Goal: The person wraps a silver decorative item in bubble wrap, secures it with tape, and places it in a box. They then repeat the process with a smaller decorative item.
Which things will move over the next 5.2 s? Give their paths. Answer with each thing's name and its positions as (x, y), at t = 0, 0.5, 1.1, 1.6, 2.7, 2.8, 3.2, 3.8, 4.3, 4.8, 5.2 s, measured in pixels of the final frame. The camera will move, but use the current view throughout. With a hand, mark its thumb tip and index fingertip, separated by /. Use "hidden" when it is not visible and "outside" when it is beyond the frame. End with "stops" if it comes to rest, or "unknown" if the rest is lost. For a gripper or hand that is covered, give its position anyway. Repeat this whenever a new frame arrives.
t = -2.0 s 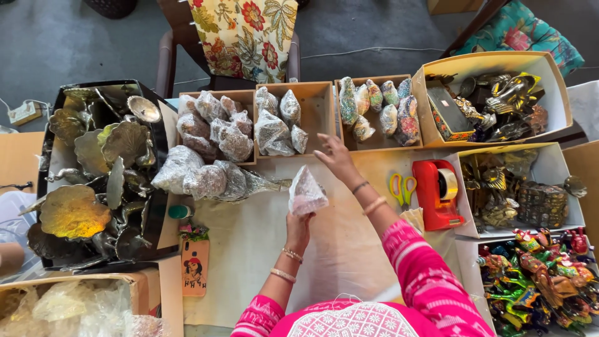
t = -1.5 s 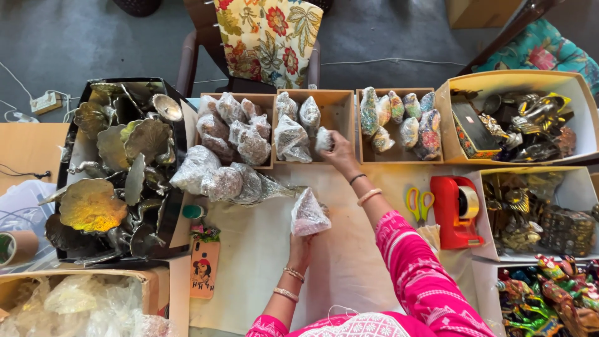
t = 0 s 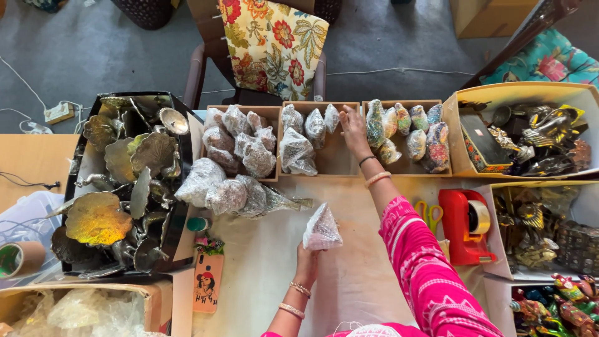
large bubble-wrapped ornament: (321, 230) (339, 170) (353, 132) (333, 146) (329, 157) (327, 157) (330, 156) (327, 151) stops
left hand: (317, 239)/(321, 235) (331, 190)/(331, 182) (335, 154)/(323, 150) (321, 189)/(318, 181) (312, 265)/(313, 252) (312, 266)/(312, 250) (312, 265)/(313, 251) (313, 264)/(313, 250) (312, 264)/(312, 249) (311, 263)/(312, 250) (311, 259)/(312, 246)
right hand: (342, 113)/(344, 106) (357, 186)/(350, 157) (359, 141)/(357, 132) (335, 157)/(334, 146) (334, 165)/(330, 150) (333, 165)/(327, 150) (333, 168)/(331, 145) (347, 135)/(347, 116) (325, 128)/(327, 115) (351, 137)/(352, 125) (370, 260)/(369, 243)

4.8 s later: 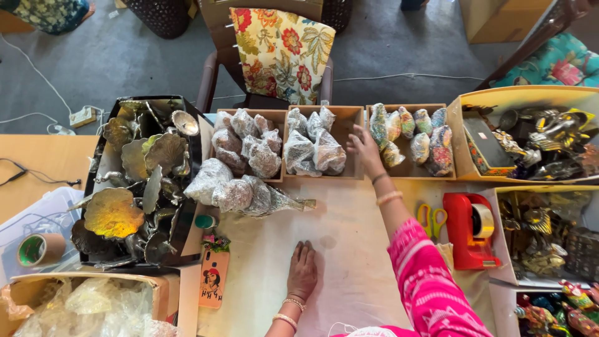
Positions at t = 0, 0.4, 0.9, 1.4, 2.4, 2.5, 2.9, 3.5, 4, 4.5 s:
clear bubble wrap sheet: hidden hidden hidden hidden hidden hidden (157, 315) (125, 331) (145, 319) (175, 278)
left hand: (312, 261)/(312, 248) (311, 258)/(313, 245) (320, 270)/(315, 250) outside/(279, 316) (152, 272)/(145, 269) (133, 258)/(125, 257) (140, 298)/(131, 279) (98, 324)/(96, 314) (142, 330)/(108, 318) (164, 317)/(141, 301)
right hand: (351, 138)/(353, 127) (370, 260)/(369, 243) (401, 298)/(402, 280) (403, 305)/(407, 288) (403, 292)/(406, 279) (404, 292)/(406, 278) (405, 289)/(406, 275) (313, 254)/(307, 249) (175, 301)/(162, 292) (205, 248)/(196, 234)

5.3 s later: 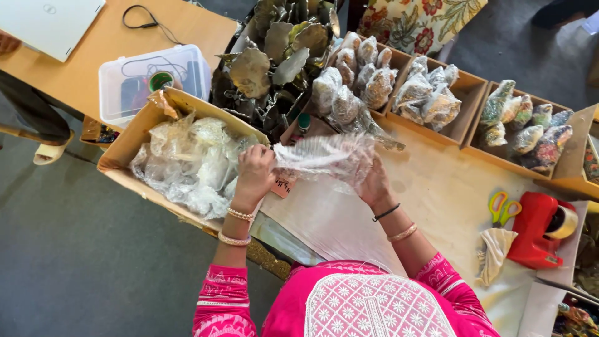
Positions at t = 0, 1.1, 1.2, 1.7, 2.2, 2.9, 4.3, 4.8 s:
clear bubble wrap sheet: (326, 157) (371, 195) (382, 210) (432, 233) (466, 232) (473, 212) (438, 228) (434, 221)
left hand: (274, 168)/(272, 154) (359, 183)/(359, 156) (372, 199)/(373, 188) (414, 199)/(416, 195) (463, 229)/(472, 216) (464, 201)/(463, 198) (417, 211)/(425, 221) (396, 215)/(395, 210)
right hand: (370, 152)/(345, 147) (385, 172)/(381, 170) (403, 180)/(399, 177) (472, 223)/(476, 220) (486, 222)/(486, 226) (488, 225)/(496, 217) (484, 245)/(476, 238) (483, 228)/(491, 220)

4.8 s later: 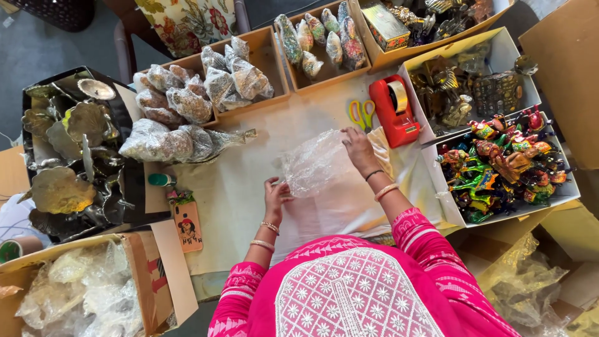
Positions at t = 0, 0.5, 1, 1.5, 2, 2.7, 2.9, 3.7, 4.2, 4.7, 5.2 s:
small silver figurine: (410, 17) (410, 17) (410, 17) (410, 17) (410, 17) (410, 17) (410, 17) outside (378, 91) (327, 156) (310, 166)
left hand: (283, 184)/(282, 179) (311, 197)/(305, 165) (298, 183)/(292, 167) (296, 207)/(293, 182) (305, 182)/(299, 170) (318, 179)/(316, 161) (318, 178)/(316, 161) (316, 180)/(314, 163) (317, 179)/(308, 158) (313, 180)/(308, 163) (305, 162)/(309, 158)
right hand: (342, 142)/(343, 132) (339, 184)/(338, 162) (392, 173)/(390, 167) (476, 110)/(474, 104) (425, 109)/(435, 93) (421, 92)/(431, 89) (433, 63)/(437, 71) (434, 19)/(433, 13) (383, 112)/(377, 102) (337, 163)/(328, 163) (334, 171)/(334, 165)

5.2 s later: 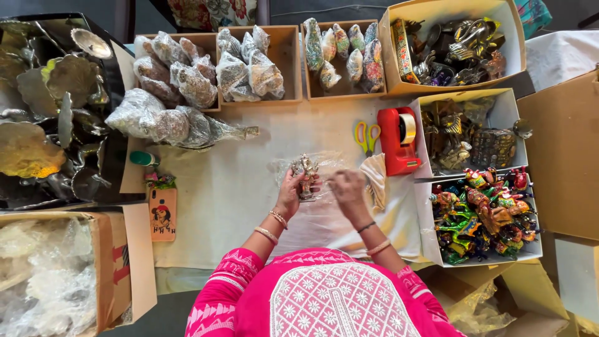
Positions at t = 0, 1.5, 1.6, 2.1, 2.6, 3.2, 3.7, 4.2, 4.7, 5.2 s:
clear bubble wrap sheet: (307, 173) (307, 173) (307, 173) (307, 173) (307, 173) (307, 173) (308, 175) (307, 177) (315, 170) (319, 171)
small silver figurine: (306, 176) (311, 181) (318, 187) (315, 178) (315, 177) (321, 181) (314, 165) (311, 174) stops
striped white cloth: (375, 178) (337, 185) (328, 167) (332, 184) (354, 184) (383, 184) stops
left hand: (301, 171)/(306, 167) (301, 168)/(313, 172) (318, 170)/(325, 173) (306, 170)/(311, 167) (306, 173)/(311, 171) (313, 180)/(315, 176) (291, 193)/(288, 168) (291, 182)/(276, 158) (290, 165)/(285, 164) (315, 192)/(317, 178)
right hand: (328, 185)/(329, 178) (338, 186)/(334, 173) (324, 169)/(321, 156) (343, 166)/(332, 171) (324, 193)/(328, 187) (332, 187)/(329, 176) (328, 173)/(324, 162) (329, 185)/(317, 174) (332, 186)/(316, 179) (325, 188)/(318, 175)

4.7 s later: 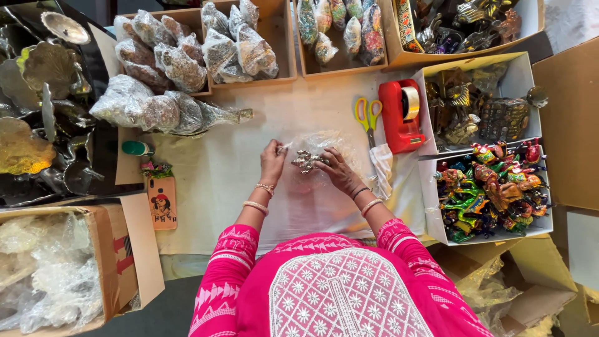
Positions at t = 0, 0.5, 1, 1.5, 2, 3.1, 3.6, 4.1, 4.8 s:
clear bubble wrap sheet: (313, 153) (318, 152) (316, 152) (320, 152) (323, 150) (323, 155) (331, 156) (330, 161) (324, 155)
small silver figurine: (306, 161) (309, 159) (306, 162) (309, 160) (313, 156) (314, 156) (315, 158) (319, 163) (315, 159)
left hand: (286, 148)/(282, 148) (312, 175)/(314, 160) (303, 189)/(285, 164) (307, 166)/(309, 162) (306, 154)/(306, 144) (308, 173)/(312, 162) (308, 173)/(311, 163) (306, 172)/(315, 157) (311, 171)/(315, 159)
right hand: (330, 169)/(314, 162) (323, 171)/(316, 158) (315, 166)/(308, 159) (316, 166)/(310, 160) (309, 165)/(314, 158) (305, 145)/(306, 135) (316, 165)/(312, 160) (322, 185)/(319, 178) (318, 165)/(321, 161)

